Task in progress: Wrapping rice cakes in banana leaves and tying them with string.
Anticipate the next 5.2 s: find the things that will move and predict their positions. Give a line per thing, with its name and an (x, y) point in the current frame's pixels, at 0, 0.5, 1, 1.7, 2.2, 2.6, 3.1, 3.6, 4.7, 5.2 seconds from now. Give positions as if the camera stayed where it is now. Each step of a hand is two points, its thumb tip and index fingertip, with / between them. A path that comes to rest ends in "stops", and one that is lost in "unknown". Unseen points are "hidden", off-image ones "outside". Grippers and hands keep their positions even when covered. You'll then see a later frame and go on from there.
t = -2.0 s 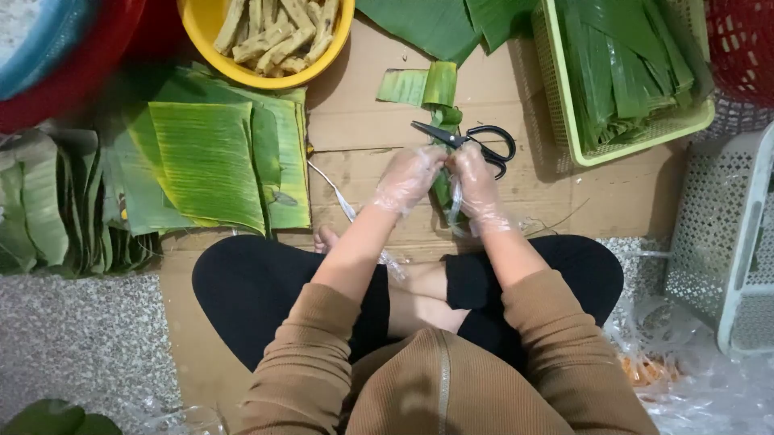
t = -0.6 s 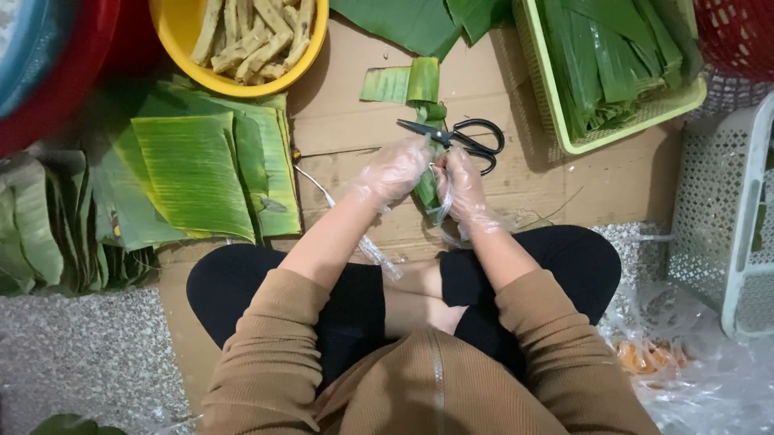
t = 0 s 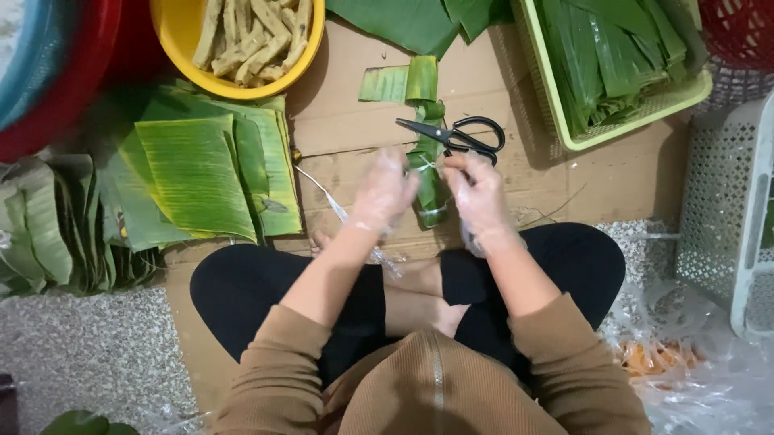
leaf-wrapped rice cake: (427, 187) (425, 170) (414, 163) (410, 161) (413, 166) (418, 154) (380, 228) (385, 226) (376, 206) (384, 202)
black scissors: (452, 135) (452, 135) (445, 140) (439, 212) (451, 154) (446, 166) stops
white plastic string piece: (438, 167) (418, 183) (407, 211) (388, 217) hidden hidden hidden hidden hidden hidden
left hand: (416, 176)/(403, 166) (424, 154)/(408, 167) (413, 155)/(405, 162) (389, 166)/(400, 171) (404, 235)/(403, 233) (357, 222)/(368, 209) (368, 215)/(375, 229) (381, 213)/(388, 210) (379, 211)/(362, 186) (407, 246)/(369, 178)
right hand: (446, 171)/(444, 164) (412, 202)/(418, 237) (477, 158)/(476, 134) (436, 214)/(461, 242) (453, 169)/(469, 171) (406, 198)/(430, 161) (406, 228)/(405, 216) (396, 230)/(404, 232) (394, 230)/(398, 222) (402, 234)/(409, 247)

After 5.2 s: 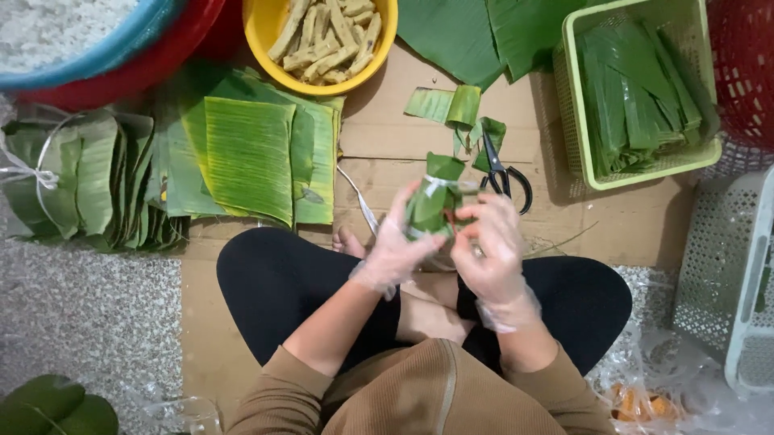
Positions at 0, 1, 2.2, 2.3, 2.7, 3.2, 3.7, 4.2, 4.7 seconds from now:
red string: hidden hidden (440, 195) (446, 192) (441, 207) (437, 207) (427, 210) (434, 215) (427, 210)
left hand: (448, 242)/(420, 177) (443, 230)/(431, 181) (431, 237)/(415, 181) (432, 240)/(419, 182) (433, 241)/(414, 180) (441, 247)/(422, 186) (436, 226)/(413, 176) (434, 231)/(410, 175) (436, 224)/(407, 172)
right hand: (455, 223)/(459, 237) (449, 213)/(449, 217) (464, 219)/(452, 217) (457, 215)/(453, 215) (447, 214)/(453, 213) (446, 221)/(452, 219) (465, 222)/(465, 219) (446, 228)/(444, 223) (439, 234)/(435, 226)

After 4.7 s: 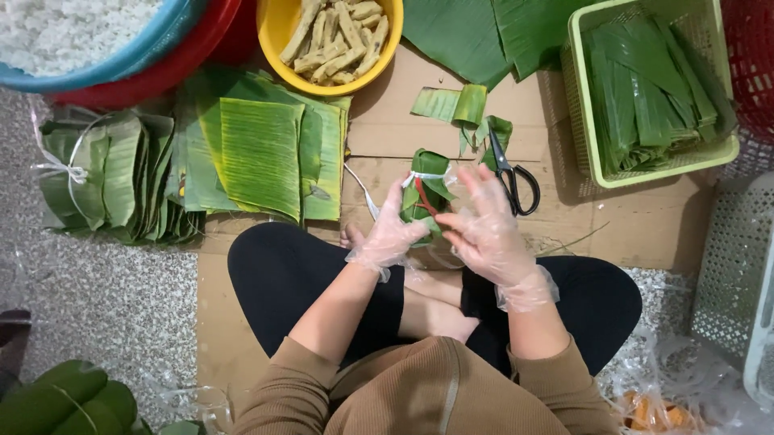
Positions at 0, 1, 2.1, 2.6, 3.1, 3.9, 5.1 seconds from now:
leaf-wrapped rice cake: (426, 193) (408, 180) (439, 222) (434, 219) (423, 216) (448, 209) outside
red string: (429, 208) (506, 225) (532, 348) (532, 349) (534, 354) (532, 329) outside
left hand: (440, 221)/(412, 171) (415, 219)/(402, 168) (424, 224)/(434, 193) (409, 214)/(430, 175) (431, 216)/(423, 194) (453, 239)/(439, 197) (421, 193)/(446, 211)
right hand: (442, 231)/(437, 223) (511, 246)/(499, 236) (440, 237)/(450, 216) (444, 228)/(450, 222) (434, 251)/(439, 227) (481, 194)/(451, 182) outside

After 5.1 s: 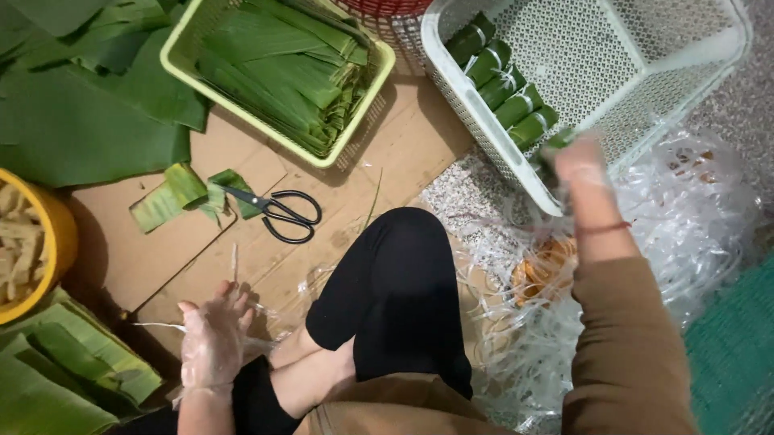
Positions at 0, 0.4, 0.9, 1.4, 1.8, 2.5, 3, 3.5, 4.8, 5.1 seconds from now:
leaf-wrapped rice cake: (555, 152) (553, 150) (530, 145) stops
black scissors: (271, 208) (271, 208) (255, 207) (288, 192) (283, 200) stops
red string: (601, 228) (470, 212) (470, 212) (470, 212) (470, 212) (470, 212) (470, 212) (459, 206) (175, 280) (175, 280)
banana leaf scraps: (187, 193) (187, 193) (187, 193) (197, 195) (223, 201) hidden hidden hidden hidden hidden
thin leaf strand: (374, 199) (374, 199) (374, 199) (374, 199) (374, 199) (374, 199) (374, 199) (374, 199) (374, 199) (376, 216)
left hand: (182, 299)/(228, 284) (193, 299)/(209, 293) (147, 265)/(140, 260) (140, 213)/(112, 215) (221, 228)/(201, 210) (140, 302)/(147, 282) (276, 276)/(272, 268) (264, 293)/(247, 269) (187, 345)/(148, 315) (178, 355)/(148, 335)
right hand: (545, 147)/(579, 138) (553, 137)/(556, 139) (256, 227)/(267, 210) (286, 196)/(295, 176) (238, 232)/(207, 183) (289, 89)/(292, 87) (419, 185)/(422, 172) (462, 192)/(465, 187) (377, 192)/(372, 183) (382, 186)/(387, 182)

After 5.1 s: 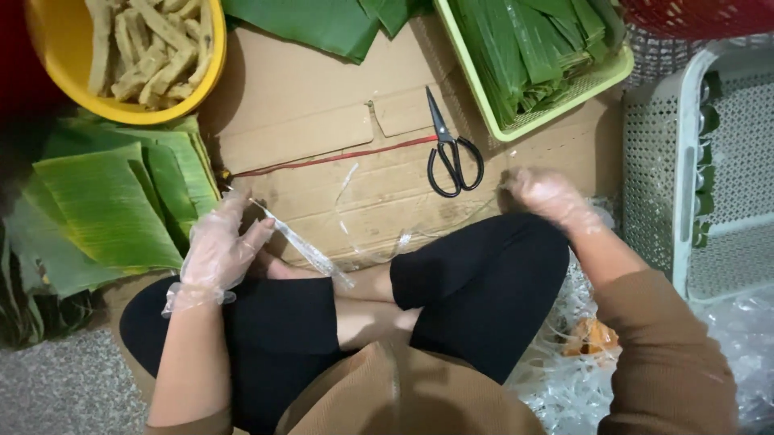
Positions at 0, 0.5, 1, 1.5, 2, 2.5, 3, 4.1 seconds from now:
layered banana leaf sheets: (103, 208) (103, 208) (103, 208) (103, 208) (98, 202) (82, 213) (43, 248) (353, 167)
left hand: (273, 226)/(250, 190) (260, 212)/(245, 183) (92, 244)/(79, 234) (154, 215)/(123, 182) (159, 211)/(128, 174) (169, 203)/(127, 168) (81, 249)/(2, 258) (306, 155)/(297, 162)
right hand: (514, 180)/(519, 179) (709, 103)/(708, 110) unknown

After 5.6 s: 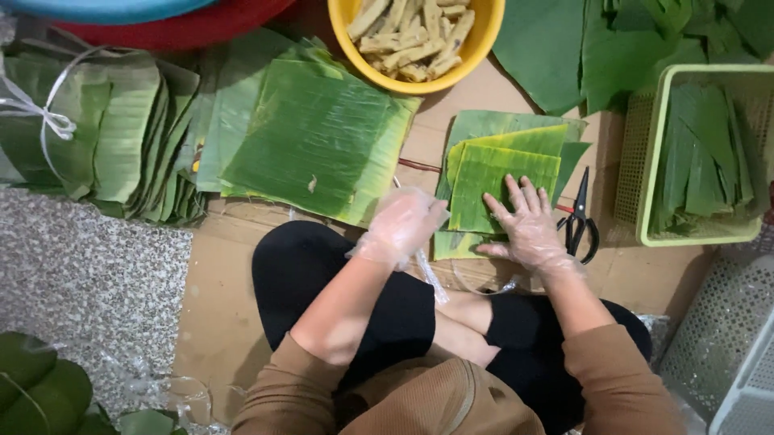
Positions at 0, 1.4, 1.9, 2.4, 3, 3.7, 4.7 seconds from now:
metal spoon: hidden hidden hidden hidden (573, 231) (523, 226) (537, 241)
left hand: (444, 207)/(431, 219) (470, 205)/(475, 198) (455, 209)/(457, 211) (438, 208)/(448, 195) (464, 212)/(468, 191) (482, 234)/(485, 195) (476, 216)/(475, 199)

